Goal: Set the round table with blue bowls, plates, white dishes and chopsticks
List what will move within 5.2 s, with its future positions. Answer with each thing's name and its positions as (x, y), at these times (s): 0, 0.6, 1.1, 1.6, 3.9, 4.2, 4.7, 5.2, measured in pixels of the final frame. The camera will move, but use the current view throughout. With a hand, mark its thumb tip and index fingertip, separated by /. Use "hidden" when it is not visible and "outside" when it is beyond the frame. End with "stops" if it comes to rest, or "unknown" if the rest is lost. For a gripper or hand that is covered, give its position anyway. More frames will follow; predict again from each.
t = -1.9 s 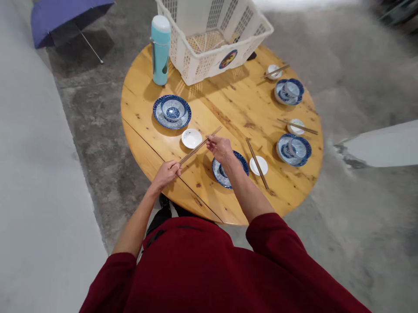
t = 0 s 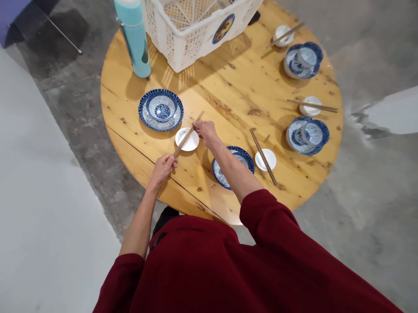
pair of brown wooden chopsticks: (187, 136) (186, 140) (186, 140) (186, 140) (219, 107) (278, 162) (286, 165) hidden
pair of brown wooden chopsticks: (264, 157) (264, 157) (264, 157) (264, 157) (264, 157) (264, 157) (280, 161) (351, 179)
left hand: (175, 157)/(177, 162) (160, 165)/(162, 170) (163, 198)/(167, 200) (163, 201)/(166, 200) (205, 131)/(205, 133) (278, 169)/(270, 172) (297, 169)/(283, 171) unknown
right hand: (192, 124)/(195, 126) (207, 123)/(206, 125) (204, 201)/(202, 203) (204, 210)/(202, 209) (291, 245)/(282, 247) (292, 185)/(286, 180) (284, 184)/(276, 189) (345, 212)/(331, 216)

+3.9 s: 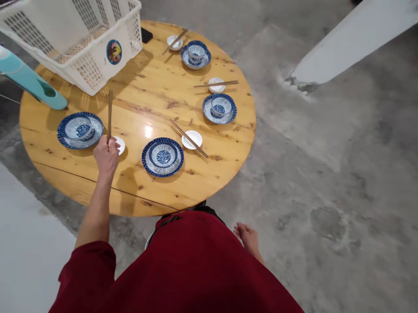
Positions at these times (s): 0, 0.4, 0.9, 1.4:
pair of brown wooden chopsticks: (110, 120) (169, 145) (189, 145) hidden
pair of brown wooden chopsticks: (189, 138) (189, 138) (198, 143) (246, 137)
left hand: (113, 141)/(118, 143) (176, 151)/(177, 156) (200, 145)/(198, 151) unknown
right hand: (239, 213)/(236, 218) (215, 159)/(215, 157) (208, 161)/(206, 168) (251, 165)/(247, 173)

